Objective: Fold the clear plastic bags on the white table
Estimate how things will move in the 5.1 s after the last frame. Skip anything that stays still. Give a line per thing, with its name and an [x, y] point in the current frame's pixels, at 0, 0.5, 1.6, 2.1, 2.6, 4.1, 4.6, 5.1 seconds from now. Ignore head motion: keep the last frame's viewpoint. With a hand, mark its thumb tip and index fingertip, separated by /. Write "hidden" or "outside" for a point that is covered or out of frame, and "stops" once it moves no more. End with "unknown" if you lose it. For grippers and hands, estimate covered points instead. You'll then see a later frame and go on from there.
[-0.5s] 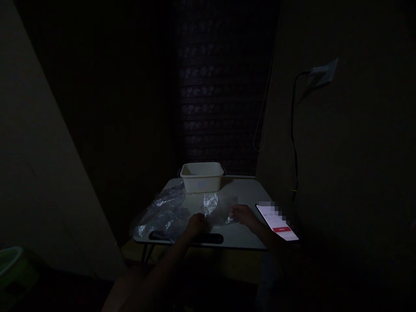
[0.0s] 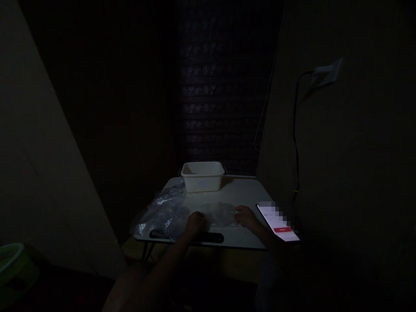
clear plastic bag: [218, 215] [219, 217] [220, 216] [219, 218] [222, 215] [226, 214] [221, 203] [221, 218]
left hand: [204, 221]/[204, 218] [204, 219]/[203, 216] [218, 219]/[216, 209] [222, 220]/[214, 209] [217, 214]/[212, 205] [228, 230]/[226, 232] [207, 199]/[212, 201] [216, 211]/[216, 214]

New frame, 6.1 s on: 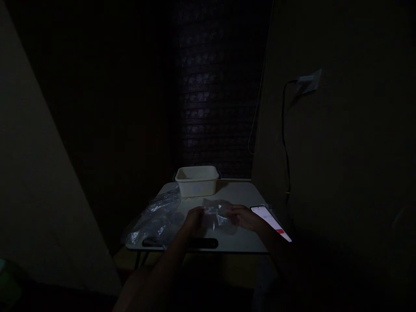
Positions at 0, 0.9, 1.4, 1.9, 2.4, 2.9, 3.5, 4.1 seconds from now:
left hand: [205, 213]/[207, 212] [208, 216]/[211, 215] [209, 228]/[210, 217] [205, 225]/[203, 224] [208, 220]/[210, 217] [222, 234]/[217, 220] [222, 237]/[219, 220] [223, 235]/[215, 221]
right hand: [230, 212]/[225, 208] [238, 214]/[232, 211] [236, 221]/[233, 214] [235, 222]/[233, 211] [230, 226]/[230, 215] [217, 226]/[214, 216] unknown

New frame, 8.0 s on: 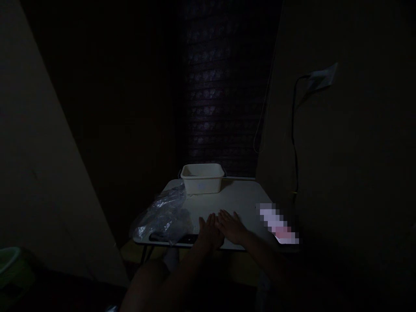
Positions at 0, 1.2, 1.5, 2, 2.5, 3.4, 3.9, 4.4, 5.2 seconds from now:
clear plastic bag: [222, 222] [224, 222] [225, 222] [228, 229] [226, 227] [221, 222] stops
right hand: [217, 226]/[216, 216] [234, 222]/[235, 212] [236, 217]/[235, 216] [235, 226]/[235, 227] [235, 224]/[231, 222] [227, 234]/[226, 230] [216, 229]/[214, 219] [227, 228]/[227, 217] [214, 226]/[212, 217]

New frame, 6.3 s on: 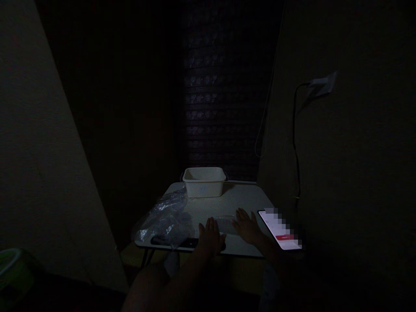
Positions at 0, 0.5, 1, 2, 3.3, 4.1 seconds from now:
right hand: [232, 222]/[235, 212] [220, 228]/[220, 218] [227, 227]/[228, 217] [221, 228]/[221, 218] [218, 228]/[217, 219] [233, 225]/[234, 215]

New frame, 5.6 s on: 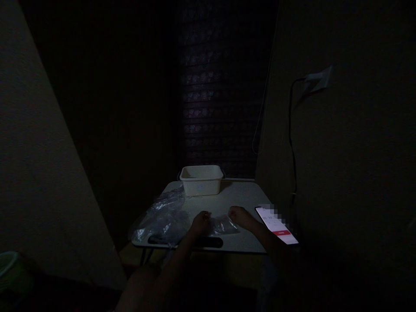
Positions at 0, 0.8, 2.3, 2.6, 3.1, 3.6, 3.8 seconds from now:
left hand: [207, 221]/[209, 214] [201, 216]/[201, 210] [216, 232]/[209, 221] [216, 233]/[211, 222] [217, 233]/[207, 221] stops
right hand: [231, 215]/[229, 217] [230, 221]/[225, 213] [230, 213]/[226, 206] [212, 230]/[209, 220] [221, 228]/[219, 217] [225, 224]/[226, 213] [221, 224]/[220, 213]

